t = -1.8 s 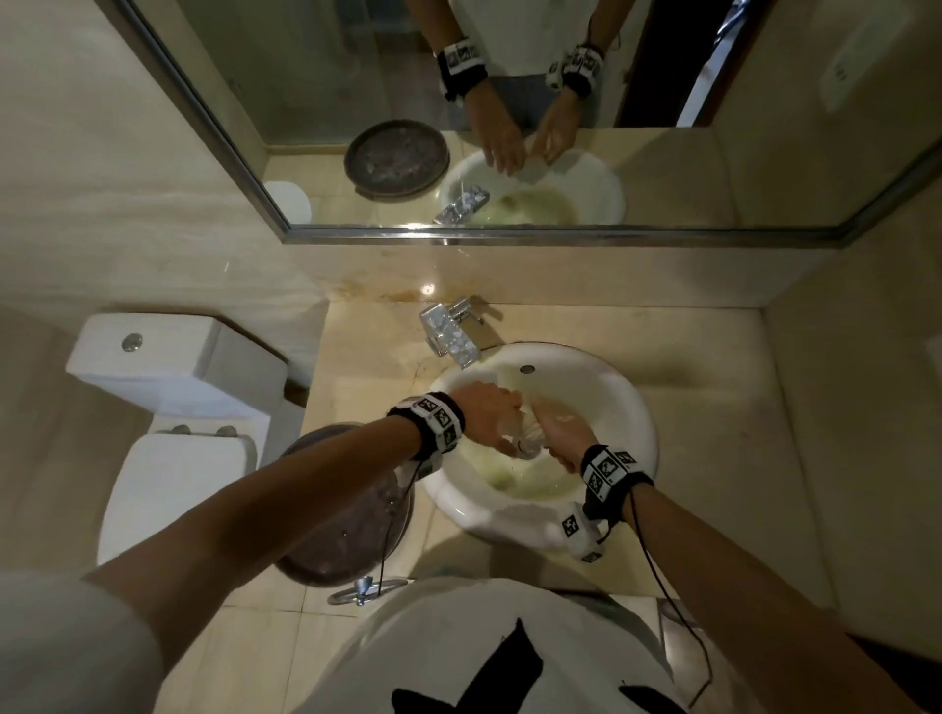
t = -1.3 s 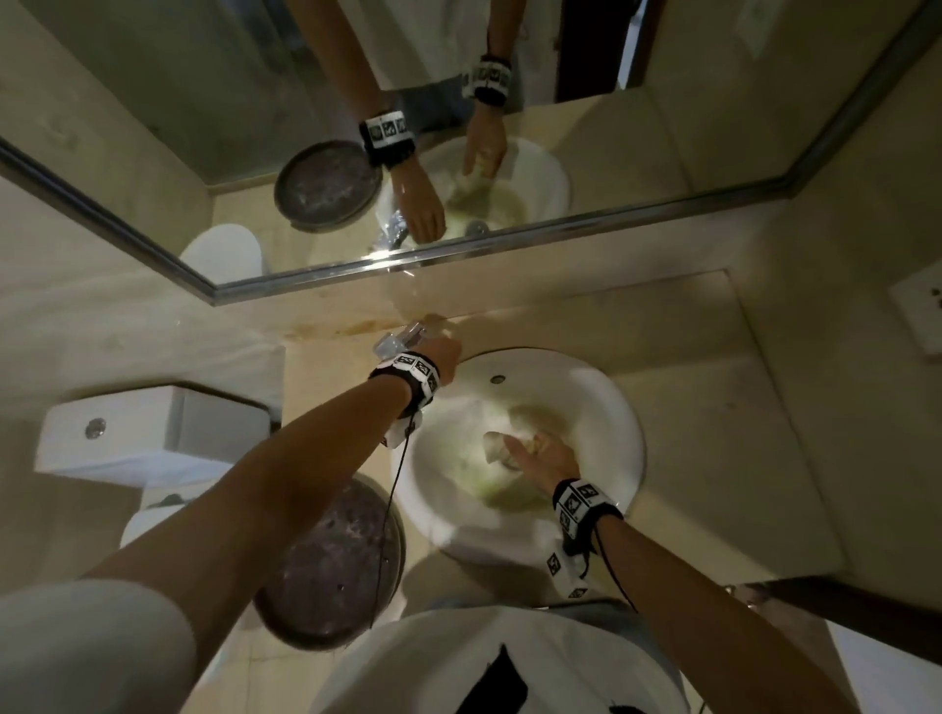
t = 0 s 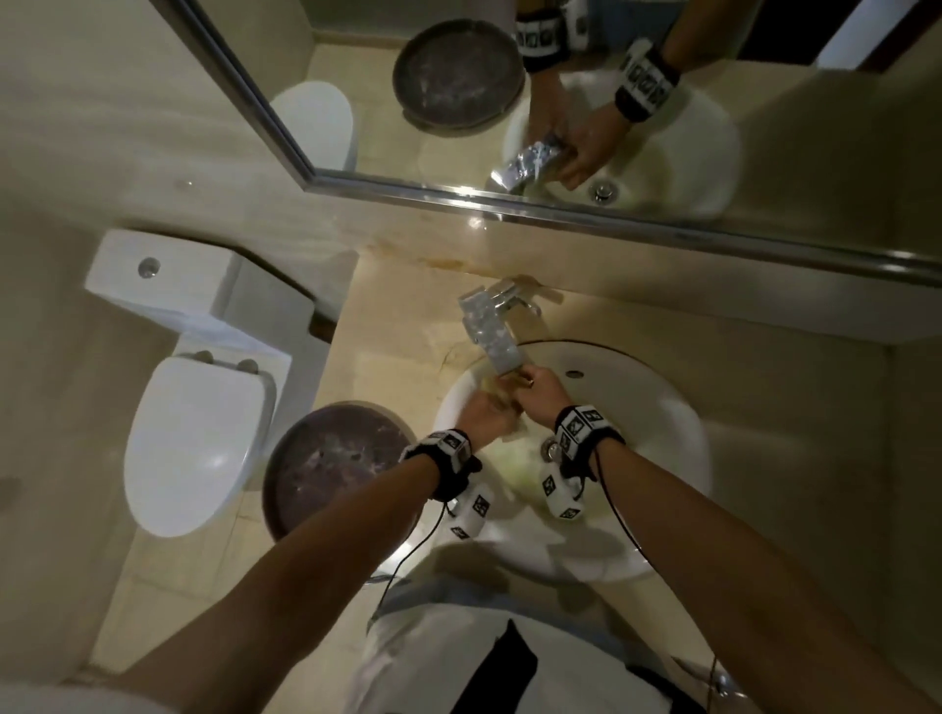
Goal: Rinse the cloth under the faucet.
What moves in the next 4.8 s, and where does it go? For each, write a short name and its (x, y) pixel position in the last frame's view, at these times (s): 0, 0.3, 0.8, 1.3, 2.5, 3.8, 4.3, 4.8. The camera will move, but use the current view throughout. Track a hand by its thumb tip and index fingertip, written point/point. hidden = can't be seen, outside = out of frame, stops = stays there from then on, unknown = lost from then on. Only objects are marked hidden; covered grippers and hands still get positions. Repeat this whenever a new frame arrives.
small pale cloth: (509, 389) (513, 394) (520, 392) (513, 400) (523, 401) (519, 402) (525, 408) (531, 406)
left hand: (513, 423)/(511, 425) (506, 406)/(512, 389) (521, 378)/(526, 391) (519, 407)/(521, 397) (516, 391)/(531, 399) (512, 394)/(523, 400) (522, 383)/(535, 384) (518, 397)/(524, 412)
right hand: (507, 388)/(503, 381) (522, 362)/(518, 360) (522, 389)/(531, 378) (510, 386)/(525, 385) (516, 395)/(517, 400) (536, 368)/(533, 380) (532, 375)/(532, 394) (521, 395)/(531, 388)

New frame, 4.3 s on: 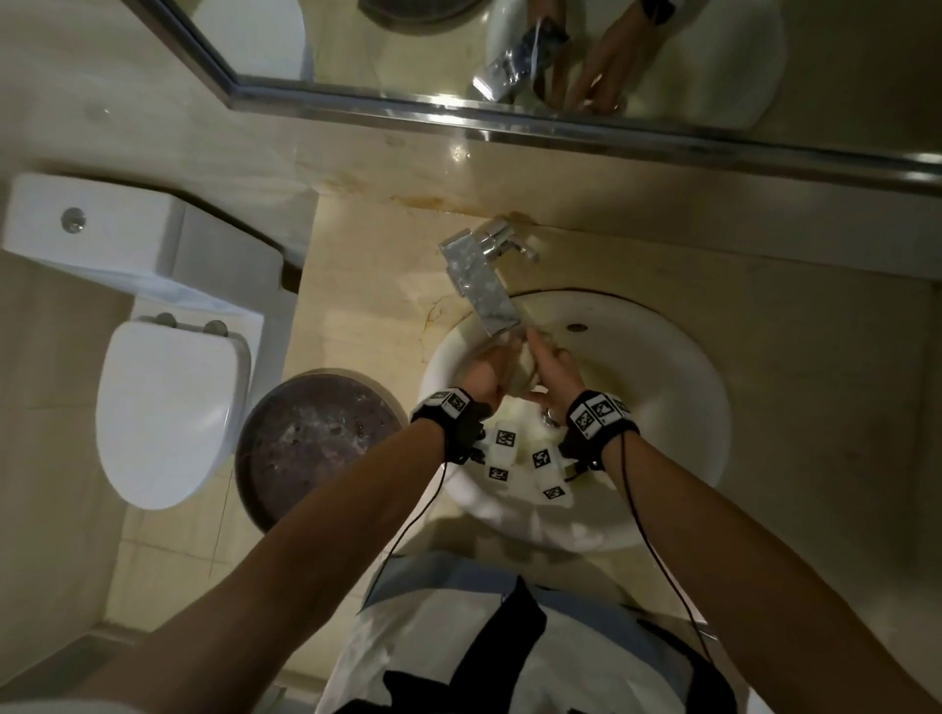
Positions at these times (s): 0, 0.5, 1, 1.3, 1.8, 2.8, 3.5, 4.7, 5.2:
left hand: (518, 341)/(533, 341) (513, 356)/(520, 372) (503, 366)/(512, 363) (501, 361)/(524, 379) (515, 355)/(515, 367) (504, 358)/(512, 365) (496, 367)/(513, 366) (509, 345)/(528, 384) (531, 365)/(536, 362)
right hand: (529, 331)/(529, 352) (516, 354)/(528, 345) (515, 340)/(526, 346) (535, 339)/(531, 337) (524, 335)/(542, 349) (528, 320)/(522, 338) (519, 363)/(523, 339) (528, 337)/(520, 353) (545, 336)/(536, 354)

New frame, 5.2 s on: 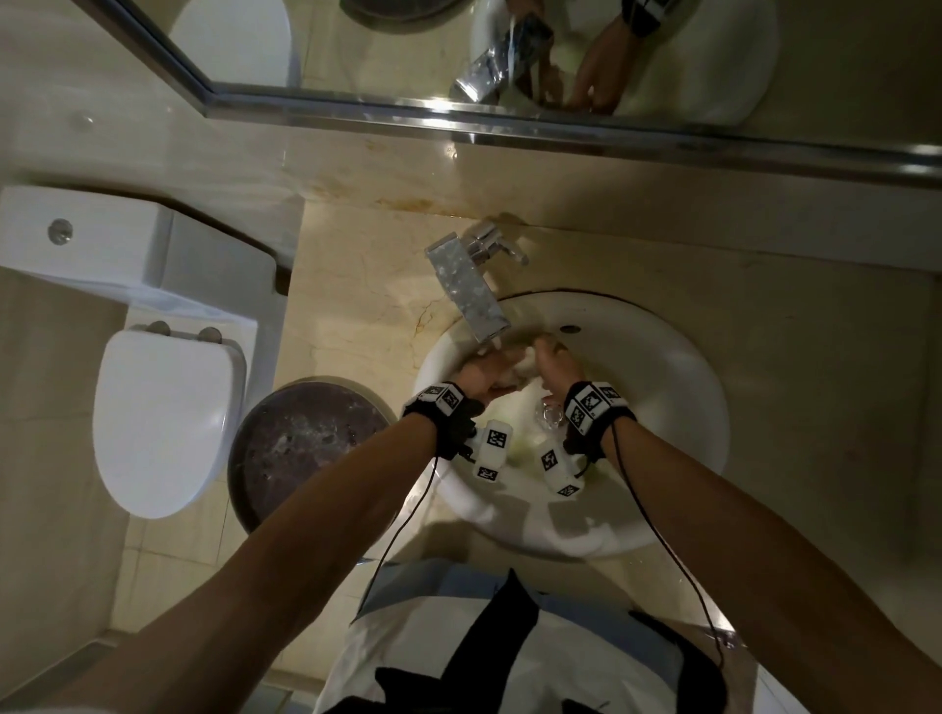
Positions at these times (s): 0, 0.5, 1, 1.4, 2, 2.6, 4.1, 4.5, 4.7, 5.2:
small pale cloth: (525, 364) (515, 374) (510, 369) (515, 372) (509, 370) (500, 371) (526, 364) (505, 374) (505, 380) (510, 363)
left hand: (524, 368)/(529, 365) (507, 367)/(513, 370) (491, 393)/(501, 383) (506, 363)/(517, 367) (500, 358)/(499, 363) (489, 356)/(492, 361) (507, 357)/(519, 364) (501, 390)/(507, 373) (495, 366)/(512, 366) (512, 361)/(525, 367)
right hand: (538, 338)/(530, 357) (521, 351)/(518, 350) (528, 343)/(530, 339) (514, 349)/(519, 349) (521, 343)/(513, 362) (515, 354)/(507, 367) (540, 334)/(525, 342) (521, 347)/(537, 351) (515, 341)/(526, 357) (500, 341)/(508, 343)

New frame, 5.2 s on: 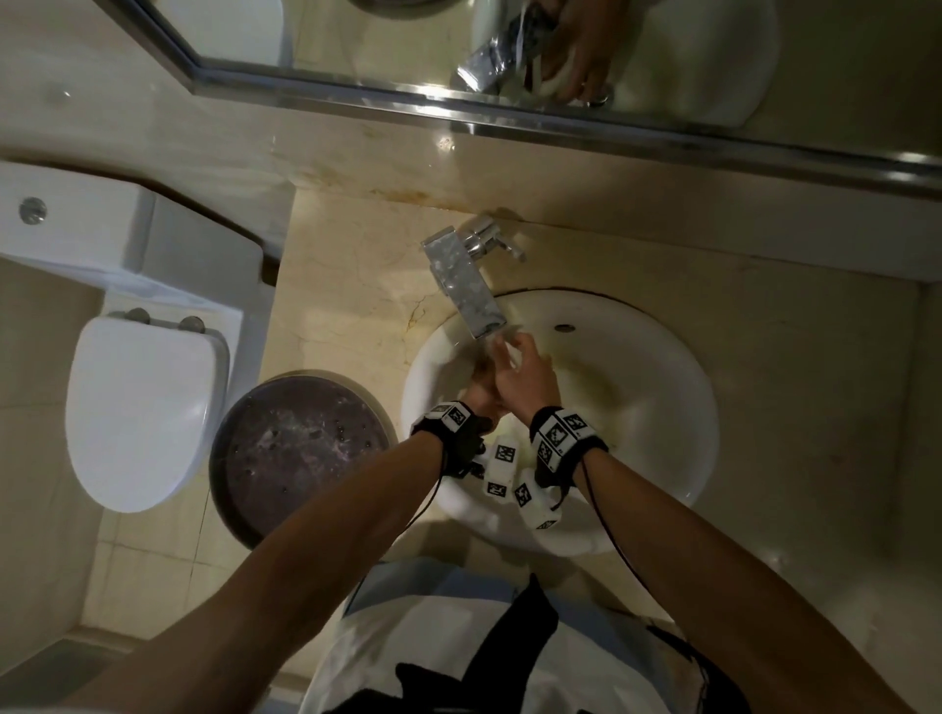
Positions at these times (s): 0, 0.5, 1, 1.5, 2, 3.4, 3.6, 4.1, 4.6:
left hand: (505, 359)/(518, 366) (499, 352)/(508, 355) (499, 358)/(508, 359) (489, 341)/(503, 351) (496, 354)/(504, 354) (492, 344)/(503, 366) (492, 345)/(505, 370) (506, 380)/(511, 358) (496, 376)/(508, 371)
right hand: (494, 339)/(502, 340) (506, 338)/(510, 342) (509, 338)/(505, 343) (533, 348)/(537, 373) (518, 355)/(514, 356) (506, 338)/(519, 340) (507, 328)/(505, 346) (508, 338)/(522, 337) (504, 344)/(508, 337)

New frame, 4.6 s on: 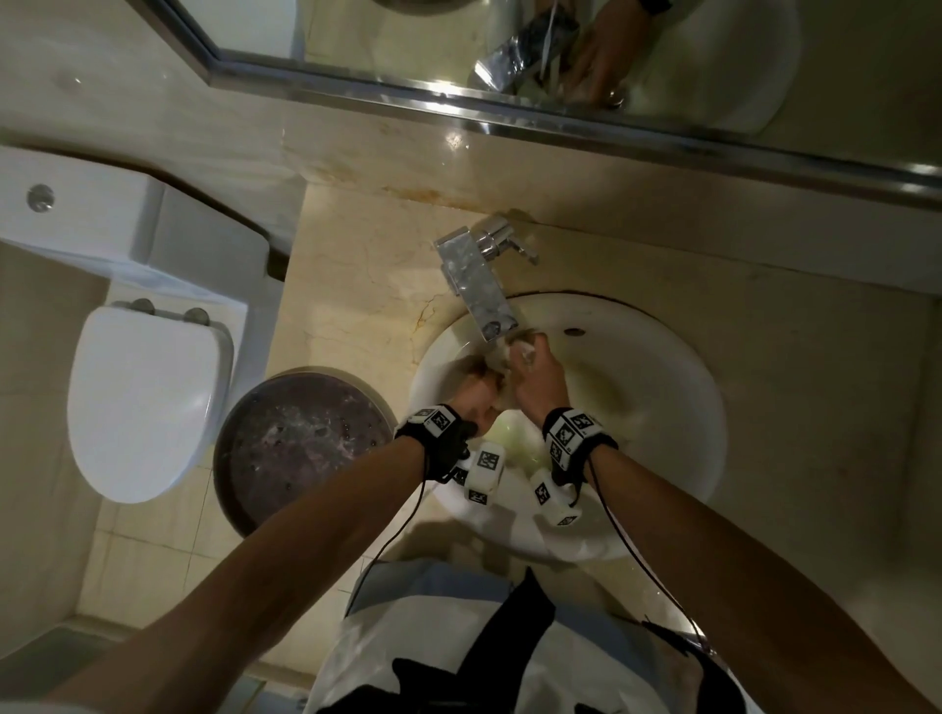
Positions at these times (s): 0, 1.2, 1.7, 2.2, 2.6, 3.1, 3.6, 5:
left hand: (504, 378)/(516, 374) (500, 355)/(509, 359) (508, 363)/(506, 365) (504, 364)/(510, 362) (514, 352)/(526, 367) (508, 345)/(525, 354) (504, 352)/(510, 357) (496, 366)/(505, 372)
right hand: (513, 346)/(518, 339) (522, 342)/(515, 368) (536, 341)/(526, 364) (526, 352)/(528, 349) (539, 355)/(528, 351) (534, 337)/(531, 342) (513, 338)/(520, 343) (518, 341)/(512, 358)

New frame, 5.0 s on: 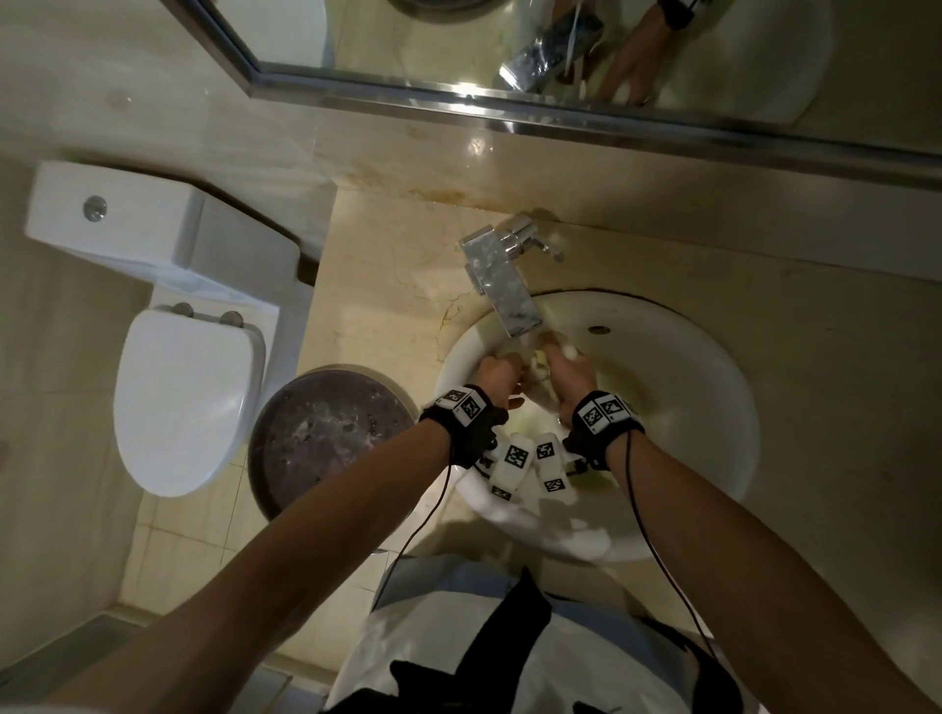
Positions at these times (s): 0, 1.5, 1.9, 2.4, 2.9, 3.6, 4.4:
left hand: (520, 364)/(529, 370) (527, 340)/(549, 371) (517, 343)/(532, 363) (529, 345)/(529, 362) (533, 380)/(531, 367) (532, 359)/(546, 367) (521, 347)/(531, 360)
right hand: (542, 340)/(536, 357) (560, 327)/(548, 341) (549, 342)/(542, 358) (545, 335)/(535, 351) (550, 328)/(545, 350) (546, 327)/(529, 341) (566, 324)/(566, 334)

